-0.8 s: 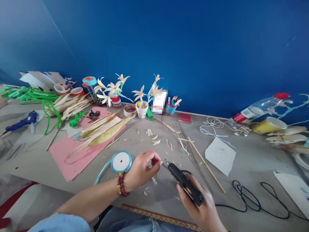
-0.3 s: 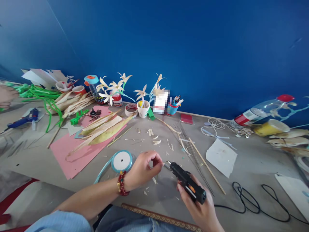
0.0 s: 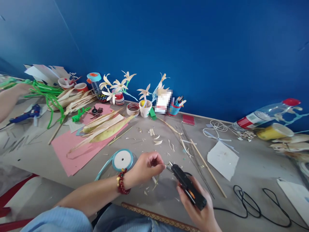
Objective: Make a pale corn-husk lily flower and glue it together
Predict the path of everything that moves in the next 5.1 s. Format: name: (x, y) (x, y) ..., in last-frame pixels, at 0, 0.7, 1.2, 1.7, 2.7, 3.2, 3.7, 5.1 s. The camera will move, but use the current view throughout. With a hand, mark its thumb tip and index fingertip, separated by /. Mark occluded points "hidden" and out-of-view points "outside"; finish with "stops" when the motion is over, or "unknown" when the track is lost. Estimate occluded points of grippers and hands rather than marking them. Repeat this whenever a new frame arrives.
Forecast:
black hot glue gun: (187, 186) (184, 193) (181, 194) (179, 194) (185, 194) (185, 195) (223, 180) (237, 183)
thin corn-husk flower stem: (162, 169) (160, 179) (159, 181) (159, 180) (162, 174) (160, 176) (154, 170) (154, 173)
left hand: (165, 167)/(161, 168) (164, 170)/(162, 171) (163, 173)/(162, 172) (164, 172)/(162, 172) (163, 171)/(161, 173) (165, 169)/(162, 170) (163, 165)/(157, 167) (165, 163)/(159, 165)
right hand: (179, 187)/(181, 182) (180, 192)/(180, 185) (182, 195)/(180, 182) (185, 194)/(180, 185) (182, 195)/(181, 191) (185, 196)/(183, 191) (220, 186)/(226, 182) (191, 170)/(188, 170)

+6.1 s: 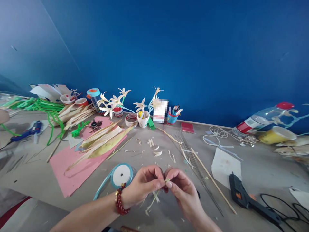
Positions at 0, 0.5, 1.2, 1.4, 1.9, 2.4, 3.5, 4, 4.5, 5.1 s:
thin corn-husk flower stem: (157, 192) (158, 194) (158, 197) (158, 198) (156, 196) (157, 195) (155, 188) (154, 187) (148, 173) (149, 176)
left hand: (164, 182)/(161, 184) (165, 185)/(161, 186) (164, 191)/(162, 190) (164, 192)/(162, 191) (164, 188)/(162, 188) (164, 188)/(162, 188) (162, 178)/(160, 182) (161, 174)/(157, 178) (153, 160)/(150, 165) (155, 162)/(153, 167)
right hand: (168, 182)/(169, 182) (169, 184)/(169, 184) (169, 190)/(169, 187) (169, 191)/(169, 188) (168, 188)/(169, 186) (168, 186)/(168, 185) (171, 178)/(171, 180) (177, 170)/(183, 178) (234, 182)/(234, 182) (254, 207)/(246, 194)

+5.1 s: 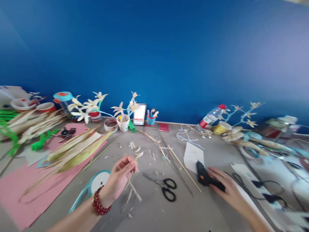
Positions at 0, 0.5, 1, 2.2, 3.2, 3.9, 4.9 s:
black hot glue gun: (206, 177) (206, 174) (196, 172) (157, 180) stops
left hand: (135, 161)/(133, 166) (136, 161)/(134, 166) (138, 164)/(136, 169) (138, 165)/(137, 170) (139, 166)/(137, 173) stops
right hand: (212, 183)/(207, 174) (211, 181)/(208, 173) (197, 176)/(187, 175) (154, 182)/(154, 184) (156, 183)/(158, 184) stops

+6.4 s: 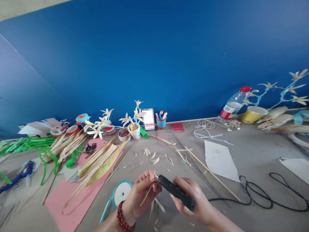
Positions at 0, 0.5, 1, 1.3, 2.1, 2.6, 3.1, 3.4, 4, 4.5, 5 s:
black hot glue gun: (175, 191) (175, 192) (178, 182) (188, 174) (231, 177) stops
thin corn-husk flower stem: (148, 190) (148, 190) (149, 188) (139, 195) (118, 192) (153, 202) (145, 193) (146, 196) stops
pale corn-husk petal: (154, 156) (154, 156) (154, 156) (154, 156) (154, 156) (153, 157) (161, 163) (160, 183) stops
left hand: (155, 176)/(153, 184) (155, 176)/(153, 184) (154, 176)/(151, 184) (142, 181)/(141, 187) (124, 175)/(122, 182) (156, 194)/(155, 196) (150, 182)/(147, 189) (152, 182)/(150, 189) (152, 183)/(150, 190) (151, 183)/(149, 190) (153, 184)/(149, 193)
right hand: (176, 195)/(181, 196) (176, 195)/(180, 197) (177, 185)/(179, 187) (196, 181)/(192, 173) (230, 177)/(227, 172) (158, 155)/(154, 156) (160, 162)/(160, 164) (161, 183)/(163, 189) (161, 183)/(162, 185) (162, 180)/(158, 181) (160, 182)/(156, 183)

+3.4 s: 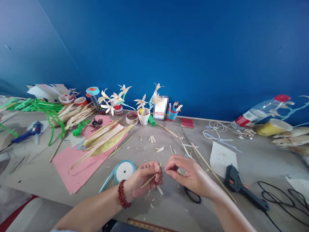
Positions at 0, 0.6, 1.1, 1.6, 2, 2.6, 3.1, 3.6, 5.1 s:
thin corn-husk flower stem: (152, 178) (151, 179) (151, 178) (151, 179) (151, 180) (151, 181) (152, 180) (151, 182) (153, 185)
left hand: (160, 168)/(156, 173) (159, 168)/(156, 174) (159, 168)/(155, 173) (161, 170)/(156, 176) (161, 170)/(156, 177) (161, 171)/(156, 178) (162, 171)/(156, 180) (161, 172)/(156, 178) (160, 172)/(156, 177)
right hand: (170, 170)/(170, 176) (171, 171)/(170, 172) (171, 168)/(168, 169) (169, 169)/(166, 169) (169, 169)/(167, 170) (168, 169)/(168, 170) (169, 168)/(169, 169) (168, 169)/(168, 163) (164, 172)/(165, 166)

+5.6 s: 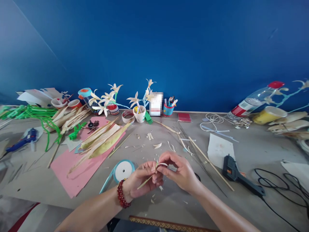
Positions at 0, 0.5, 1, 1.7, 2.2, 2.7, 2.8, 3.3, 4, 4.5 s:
black hot glue gun: (234, 172) (234, 172) (234, 172) (237, 173) (241, 174) (251, 178) (218, 182) (174, 176) (172, 174) (172, 174)
thin corn-husk flower stem: (148, 179) (149, 181) (151, 185) (152, 172) (152, 172) (149, 171) stops
pale corn-husk petal: (162, 164) (163, 167) (166, 177) (161, 159) (161, 159) (160, 156) (158, 155) (154, 152) stops
left hand: (157, 168)/(153, 175) (157, 171)/(154, 177) (156, 177)/(156, 180) (153, 163)/(153, 167) (152, 161)/(153, 166) (154, 160)/(152, 164) (154, 160)/(151, 164) (149, 157)/(148, 162) stops
right hand: (159, 166)/(160, 166) (158, 168)/(160, 168) (173, 154)/(172, 156) (242, 183)/(239, 174) (243, 182)/(246, 177) (229, 176)/(225, 181) (198, 178)/(200, 179) (168, 177)/(169, 176) stops

